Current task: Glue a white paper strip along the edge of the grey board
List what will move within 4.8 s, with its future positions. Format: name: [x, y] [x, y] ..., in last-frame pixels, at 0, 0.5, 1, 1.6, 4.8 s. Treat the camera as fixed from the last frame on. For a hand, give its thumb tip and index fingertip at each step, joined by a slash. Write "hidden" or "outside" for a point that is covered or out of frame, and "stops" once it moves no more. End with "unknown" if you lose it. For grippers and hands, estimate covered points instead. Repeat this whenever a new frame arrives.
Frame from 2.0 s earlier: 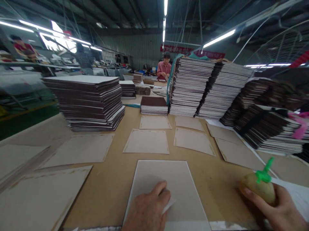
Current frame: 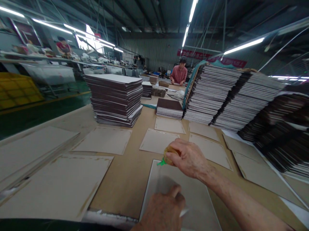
amber glue bottle with green nozzle: [171, 156] [180, 157] [179, 157] [196, 157] [294, 216]
bunch of white paper strips: [183, 212] [184, 211] [183, 211] [182, 211] [180, 197]
left hand: [179, 217]/[182, 208] [178, 216]/[183, 208] [180, 213]/[184, 207] [177, 214]/[185, 209] [198, 216]/[194, 210]
right hand: [169, 153]/[172, 157] [175, 154]/[177, 158] [173, 154]/[174, 159] [188, 153]/[191, 160] [215, 209]/[215, 224]

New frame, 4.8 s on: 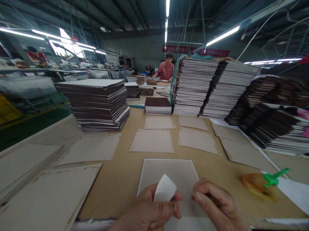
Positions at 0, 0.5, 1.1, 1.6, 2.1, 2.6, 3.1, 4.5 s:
bunch of white paper strips: [164, 191] [170, 198] [171, 193] [171, 183] [169, 180] [167, 179] [163, 175] [135, 169]
left hand: [178, 205]/[179, 200] [181, 212]/[182, 216] [179, 203]/[179, 205] [177, 190]/[177, 196] [176, 189]/[174, 196] [178, 188]/[177, 194] [172, 182]/[175, 193] [148, 168]/[144, 176]
right hand: [198, 195]/[200, 209] [174, 189]/[181, 206] [176, 187]/[181, 199] [178, 179]/[182, 193] [176, 179]/[183, 183] [181, 174]/[181, 188] [185, 176]/[180, 181] [197, 173]/[200, 182]

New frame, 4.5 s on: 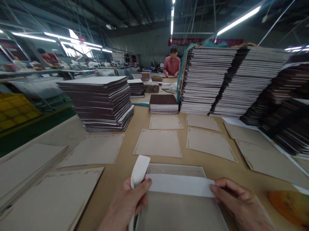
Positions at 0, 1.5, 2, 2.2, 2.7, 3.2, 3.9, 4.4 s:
white paper strip: [180, 185] [175, 174] [175, 173] [174, 173] [174, 170] stops
bunch of white paper strips: [138, 176] hidden hidden hidden [145, 163] [160, 187] [162, 189] [162, 189]
right hand: [211, 186]/[215, 196] [200, 169]/[204, 182] [199, 169]/[204, 181] [199, 169]/[205, 179] [202, 169]/[205, 176] [199, 192]/[193, 175] [201, 192]/[195, 177] [201, 192]/[195, 177]

